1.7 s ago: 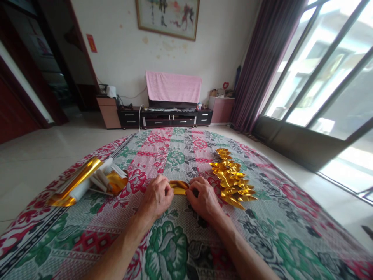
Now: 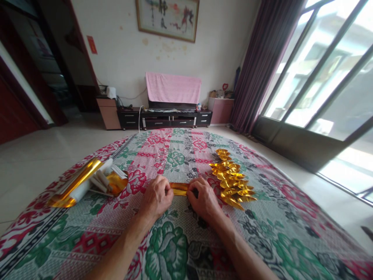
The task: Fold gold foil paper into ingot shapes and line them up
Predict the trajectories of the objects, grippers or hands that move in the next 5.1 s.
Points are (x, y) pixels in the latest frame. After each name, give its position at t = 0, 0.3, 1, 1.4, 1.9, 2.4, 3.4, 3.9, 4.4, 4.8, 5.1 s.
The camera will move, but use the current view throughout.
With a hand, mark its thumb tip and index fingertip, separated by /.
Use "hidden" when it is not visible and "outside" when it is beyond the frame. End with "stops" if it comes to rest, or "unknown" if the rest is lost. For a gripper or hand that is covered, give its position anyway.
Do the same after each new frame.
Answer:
gold foil paper sheet: (180, 189) (179, 189) (178, 189) (178, 189) (178, 189) (179, 188) (179, 189) (177, 191) (178, 185) (171, 187) (172, 187)
left hand: (169, 188)/(168, 191) (168, 188)/(168, 191) (168, 188)/(170, 190) (169, 188)/(170, 189) (169, 187)/(171, 190) (167, 190)/(173, 191) (166, 190)/(172, 184) (166, 190)/(173, 185) (167, 177)/(169, 174) stops
right hand: (191, 191)/(190, 194) (191, 190)/(190, 195) (188, 190)/(185, 193) (186, 190)/(183, 192) (186, 190)/(184, 192) (190, 190)/(184, 193) (192, 193)/(187, 185) (190, 190)/(186, 189) (193, 185)/(189, 184) (184, 194)/(179, 192) (184, 199)/(178, 197)

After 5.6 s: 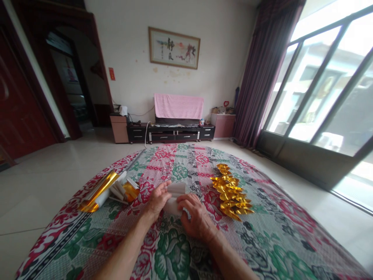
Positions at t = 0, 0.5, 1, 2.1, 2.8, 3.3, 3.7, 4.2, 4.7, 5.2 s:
gold foil paper sheet: (175, 197) (180, 195) (183, 195) (184, 193) (184, 198) (184, 199) (182, 203) (182, 202) (184, 201) (180, 205)
left hand: (172, 194)/(172, 182) (176, 193)/(175, 179) (178, 193)/(176, 179) (179, 193)/(179, 185) (181, 193)/(181, 190) (180, 194)/(181, 192) (181, 194)/(182, 194) (180, 196)/(183, 193) (183, 193)/(185, 192) (181, 196)/(182, 196)
right hand: (187, 214)/(179, 211) (189, 197)/(187, 201) (192, 195)/(188, 197) (189, 197)/(189, 204) (187, 200)/(188, 201) (190, 197)/(192, 194) (187, 200)/(187, 199) (187, 201)/(185, 202) (187, 200)/(188, 197) (188, 200)/(187, 193)

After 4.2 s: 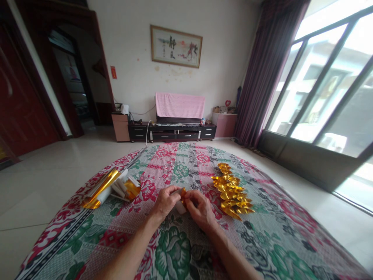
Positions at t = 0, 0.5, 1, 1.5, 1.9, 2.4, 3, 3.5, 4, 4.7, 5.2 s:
left hand: (180, 195)/(184, 191) (183, 192)/(185, 191) (181, 194)/(183, 194) (180, 194)/(183, 194) (179, 193)/(181, 190) (179, 202)/(182, 200) (179, 202)/(183, 199) (180, 202)/(183, 200) (180, 201)/(182, 202) (179, 201)/(184, 202) (176, 206)/(183, 200)
right hand: (188, 200)/(186, 200) (187, 198)/(189, 196) (189, 199)/(188, 192) (187, 201)/(182, 201) (184, 203)/(180, 204) (186, 202)/(181, 202) (185, 204)/(182, 201) (182, 206)/(180, 205) (179, 210)/(179, 206) (189, 206)/(183, 203) (187, 211)/(183, 205)

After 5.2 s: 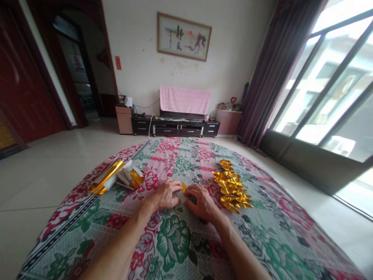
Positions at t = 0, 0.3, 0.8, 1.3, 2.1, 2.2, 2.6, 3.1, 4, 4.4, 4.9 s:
left hand: (178, 197)/(185, 191) (179, 197)/(184, 191) (173, 191)/(184, 188) (177, 190)/(183, 194) (173, 186)/(184, 182) (175, 186)/(184, 184) (174, 184)/(182, 181) (177, 183)/(178, 186) stops
right hand: (188, 202)/(184, 197) (188, 202)/(185, 196) (185, 199)/(184, 195) (191, 199)/(186, 194) (186, 196)/(179, 195) (188, 195)/(179, 195) (185, 198)/(181, 198) (185, 198)/(181, 198) (185, 198)/(182, 198) (192, 192)/(188, 189) (191, 192)/(187, 189)

